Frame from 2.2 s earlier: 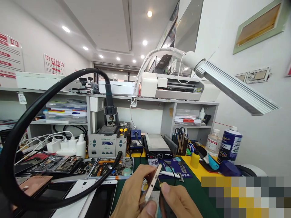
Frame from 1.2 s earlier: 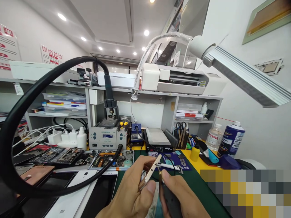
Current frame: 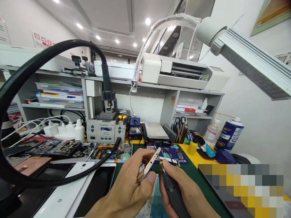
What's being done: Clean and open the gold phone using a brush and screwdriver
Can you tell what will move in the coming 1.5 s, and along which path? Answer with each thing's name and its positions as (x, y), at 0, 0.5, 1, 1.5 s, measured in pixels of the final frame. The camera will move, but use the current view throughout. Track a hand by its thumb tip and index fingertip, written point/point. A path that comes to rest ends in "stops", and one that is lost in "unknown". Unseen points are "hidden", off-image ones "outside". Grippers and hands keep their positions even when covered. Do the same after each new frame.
right hand: (160, 157)/(168, 205) (160, 159)/(163, 203) (159, 161)/(160, 197) (158, 161)/(160, 195)

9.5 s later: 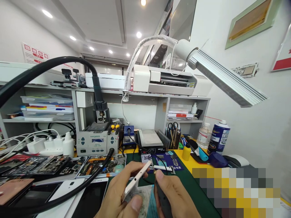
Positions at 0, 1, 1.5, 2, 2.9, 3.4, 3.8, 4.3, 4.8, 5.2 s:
gold phone with white front: (137, 180) (136, 180) (137, 179) (137, 182) (124, 194) (124, 176) (120, 176) (126, 186) stops
dark gray electric screwdriver: (163, 201) hidden hidden (164, 197) (161, 207) (164, 205) (160, 171) (164, 179) stops
left hand: (140, 196)/(147, 169) (141, 194)/(148, 166) (142, 196)/(148, 166) (141, 193)/(149, 168) (132, 151)/(144, 159) (128, 154)/(135, 155) (125, 149)/(135, 154) (132, 156)/(141, 163) stops

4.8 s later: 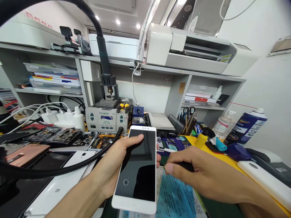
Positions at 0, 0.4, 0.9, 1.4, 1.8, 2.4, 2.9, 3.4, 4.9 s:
gold phone with white front: (138, 168) (138, 168) (137, 166) (137, 163) (136, 161) (135, 161) (135, 162) (136, 163) (139, 168)
dark gray electric screwdriver: (185, 167) (184, 168) (183, 171) (182, 179) (183, 191) (187, 186) (184, 188) (183, 184) (184, 170)
left hand: (145, 137)/(156, 147) (145, 137)/(154, 147) (143, 137)/(154, 145) (142, 137)/(153, 145) (141, 136)/(150, 144) (140, 135)/(151, 143) (141, 135)/(150, 143) (142, 136)/(152, 145) (146, 138)/(150, 146)
right hand: (165, 165)/(180, 181) (167, 167)/(183, 183) (164, 170)/(184, 184) (165, 180)/(176, 192) (165, 196)/(165, 199) (167, 192)/(171, 198) (164, 192)/(173, 203) (165, 187)/(177, 201) (164, 169)/(174, 186)

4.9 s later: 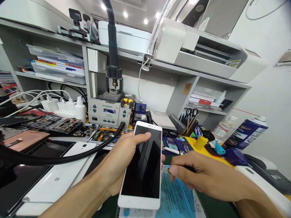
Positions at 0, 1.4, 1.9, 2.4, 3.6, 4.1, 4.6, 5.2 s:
gold phone with white front: (143, 163) (144, 166) (145, 168) (145, 169) (146, 171) stops
dark gray electric screwdriver: (188, 170) (192, 180) (191, 178) (192, 181) (192, 176) (190, 169) (196, 174) (193, 166)
left hand: (152, 135)/(155, 142) (153, 137)/(156, 144) (155, 138)/(160, 144) (156, 139)/(162, 142) (158, 141)/(162, 145) (160, 142)/(164, 143) (160, 141)/(164, 149) (163, 144)/(168, 151)
right hand: (169, 167)/(176, 185) (169, 167)/(175, 188) (170, 168)/(180, 191) (170, 161)/(181, 190) (172, 158)/(185, 187) (171, 167)/(184, 183) (173, 158)/(187, 183) (173, 170)/(191, 181)

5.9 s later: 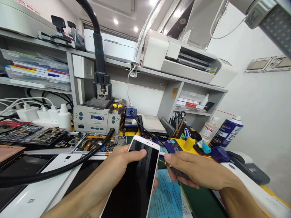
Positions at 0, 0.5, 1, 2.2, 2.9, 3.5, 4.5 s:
right hand: (163, 155)/(175, 183) (162, 162)/(175, 182) (164, 156)/(175, 179) (167, 151)/(176, 174) (167, 151)/(178, 174) (161, 162)/(176, 178) (161, 157)/(172, 182)

